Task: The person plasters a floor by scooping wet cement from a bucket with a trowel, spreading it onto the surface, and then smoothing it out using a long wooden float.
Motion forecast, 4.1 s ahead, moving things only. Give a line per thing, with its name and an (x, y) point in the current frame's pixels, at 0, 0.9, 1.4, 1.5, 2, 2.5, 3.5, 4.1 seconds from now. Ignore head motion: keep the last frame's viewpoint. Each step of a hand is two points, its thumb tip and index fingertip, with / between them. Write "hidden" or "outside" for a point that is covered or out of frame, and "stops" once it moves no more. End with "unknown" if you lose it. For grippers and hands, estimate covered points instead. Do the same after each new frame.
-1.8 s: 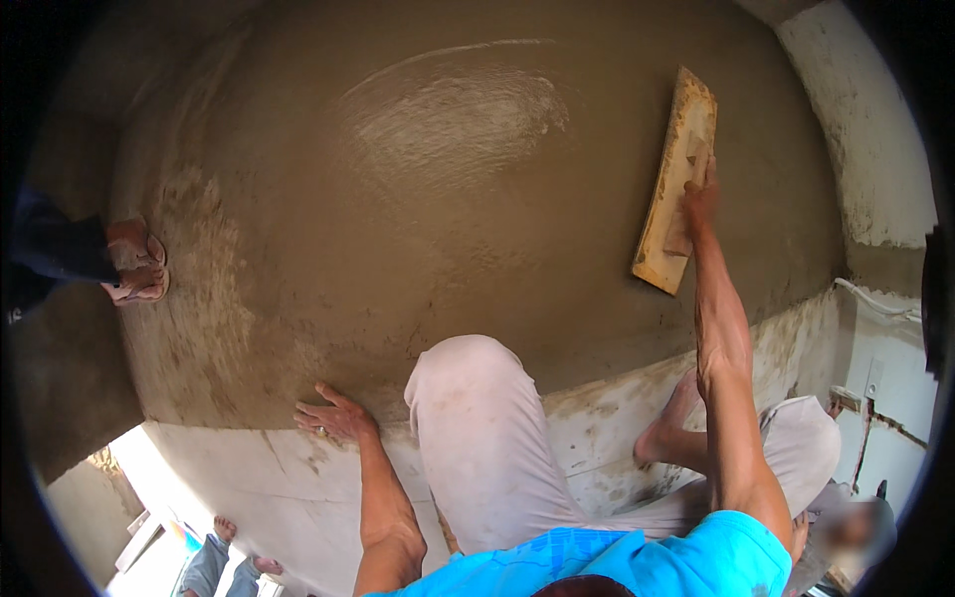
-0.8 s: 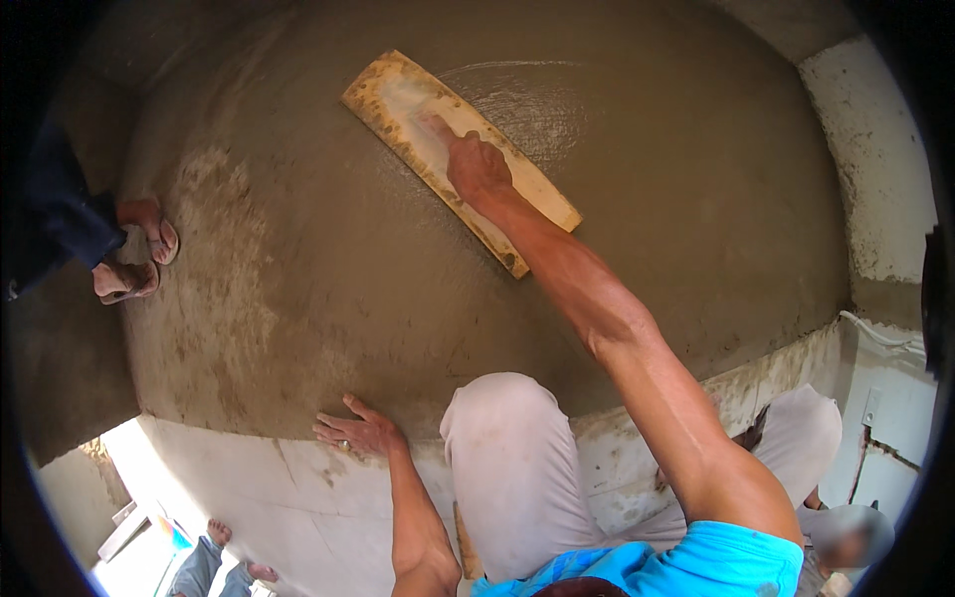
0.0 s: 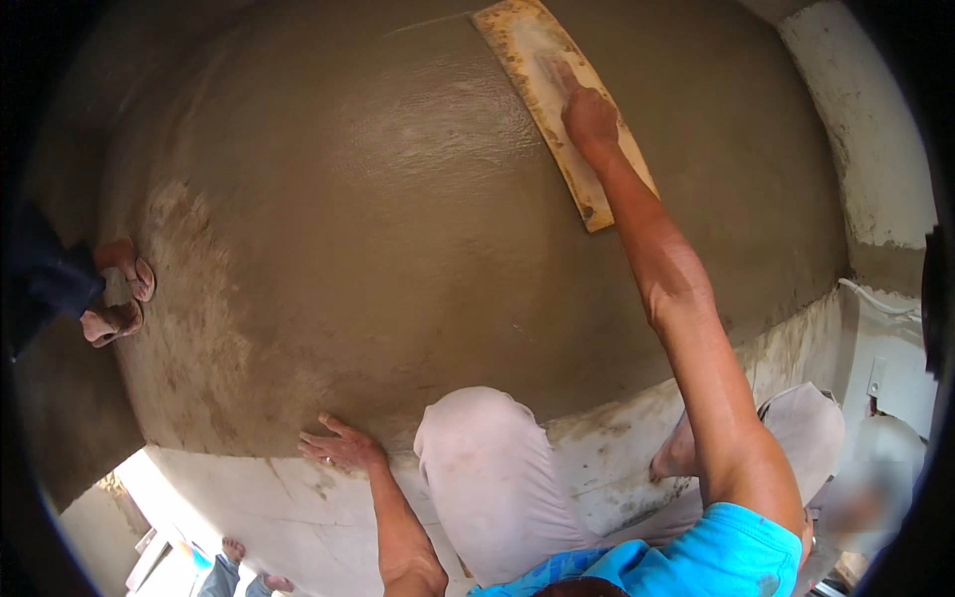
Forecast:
long wooden float: (569, 107) (755, 164) (707, 178) (671, 192) (475, 324) (484, 318) (648, 207) (649, 196)
right hand: (577, 101)/(564, 68) (756, 157)/(756, 134) (724, 199)/(720, 155) (699, 223)/(690, 177) (516, 375)/(482, 346) (515, 366)/(490, 332) (667, 241)/(660, 199) (665, 230)/(669, 185)

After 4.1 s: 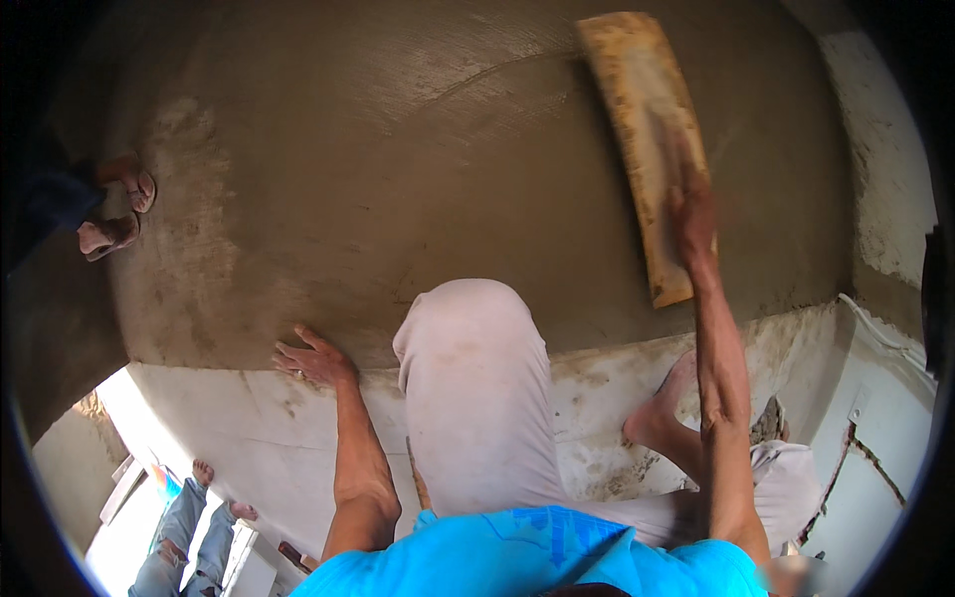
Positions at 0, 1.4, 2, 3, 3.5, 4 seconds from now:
long wooden float: (661, 152) (620, 116) (757, 170) (675, 199) (758, 204) (791, 221)
left hand: (300, 326)/(276, 346) (293, 328)/(271, 348) (284, 329)/(264, 348) (275, 338)/(254, 336) (284, 328)/(250, 333) (281, 329)/(259, 343)
right hand: (672, 189)/(683, 145) (635, 133)/(626, 88) (756, 180)/(768, 150) (691, 246)/(689, 204) (757, 221)/(766, 191) (795, 236)/(808, 209)

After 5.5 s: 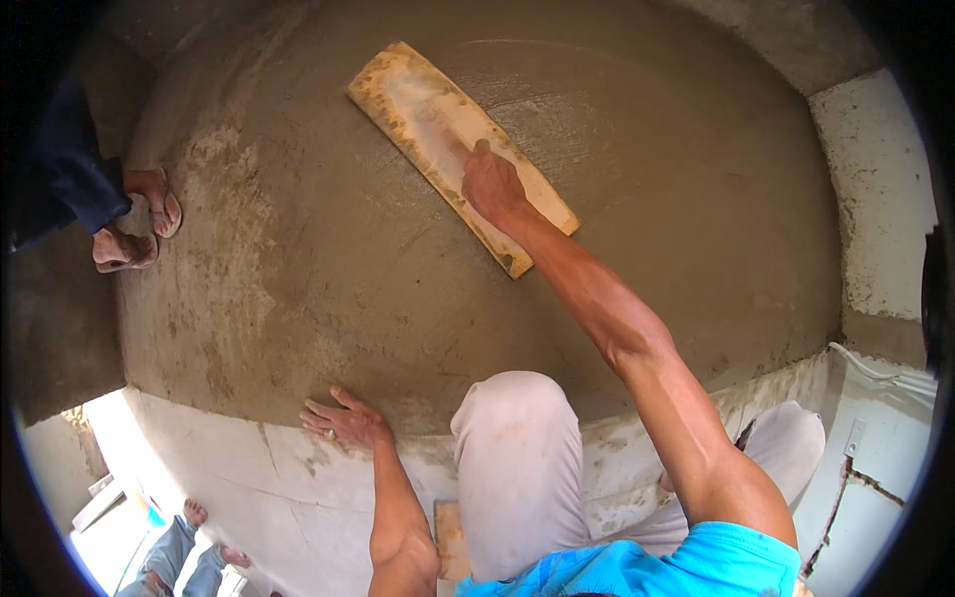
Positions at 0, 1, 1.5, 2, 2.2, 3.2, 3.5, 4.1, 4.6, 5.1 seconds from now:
long wooden float: (463, 155) (673, 149) (750, 226) (657, 195) (582, 225) (749, 238) (637, 160) (544, 90) (667, 118) (694, 137)
right hand: (475, 179)/(454, 138) (678, 156)/(679, 134) (755, 225)/(765, 206) (675, 236)/(683, 203) (621, 272)/(611, 235) (744, 257)/(755, 231) (659, 186)/(661, 151) (544, 90)/(534, 57) (672, 118)/(671, 91) (696, 144)/(703, 114)

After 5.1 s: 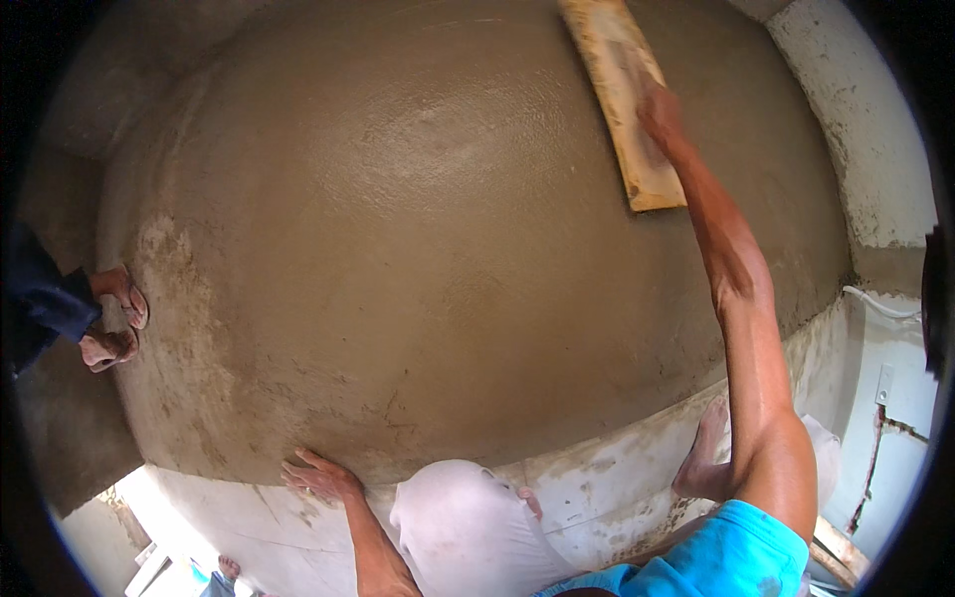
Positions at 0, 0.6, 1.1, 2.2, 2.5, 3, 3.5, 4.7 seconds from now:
long wooden float: (633, 96) (457, 75) (545, 75) (587, 104) (513, 109) (711, 174) (739, 280) (668, 202)
left hand: (301, 452)/(280, 465) (304, 454)/(285, 468) (303, 454)/(284, 469) (298, 448)/(279, 467) (297, 449)/(277, 467) (299, 442)/(276, 457) (273, 434)/(260, 452) (380, 332)/(335, 289)
right hand: (638, 102)/(637, 66) (462, 68)/(448, 39) (544, 63)/(547, 57) (602, 109)/(597, 73) (532, 102)/(520, 66) (708, 158)/(711, 142) (746, 246)/(746, 230) (673, 204)/(669, 200)

